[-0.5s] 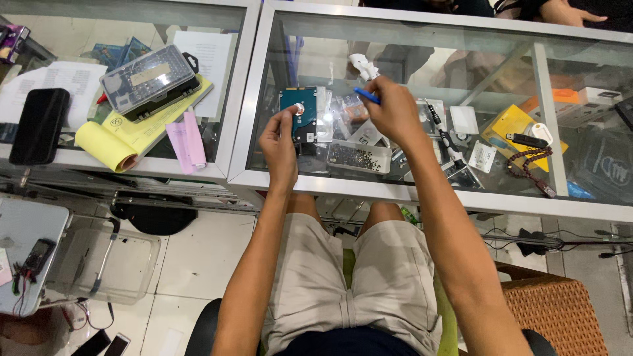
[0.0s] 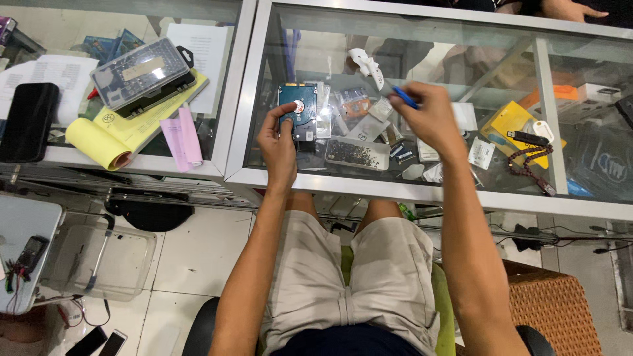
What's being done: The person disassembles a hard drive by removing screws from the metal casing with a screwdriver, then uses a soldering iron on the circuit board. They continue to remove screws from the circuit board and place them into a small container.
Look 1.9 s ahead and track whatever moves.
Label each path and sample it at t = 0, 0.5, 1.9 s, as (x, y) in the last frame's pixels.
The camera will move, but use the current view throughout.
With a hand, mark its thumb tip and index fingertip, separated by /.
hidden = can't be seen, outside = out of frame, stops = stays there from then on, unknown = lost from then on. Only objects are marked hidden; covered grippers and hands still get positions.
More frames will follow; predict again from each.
hard drive with teal circuit board: (297, 113) (302, 114) (312, 116)
blue-handled screwdriver: (405, 97) (416, 160) (406, 141)
left hand: (290, 126)/(293, 108) (296, 128)/(301, 112) (301, 127)/(308, 108)
right hand: (392, 106)/(392, 101) (410, 170)/(412, 163) (392, 144)/(394, 144)

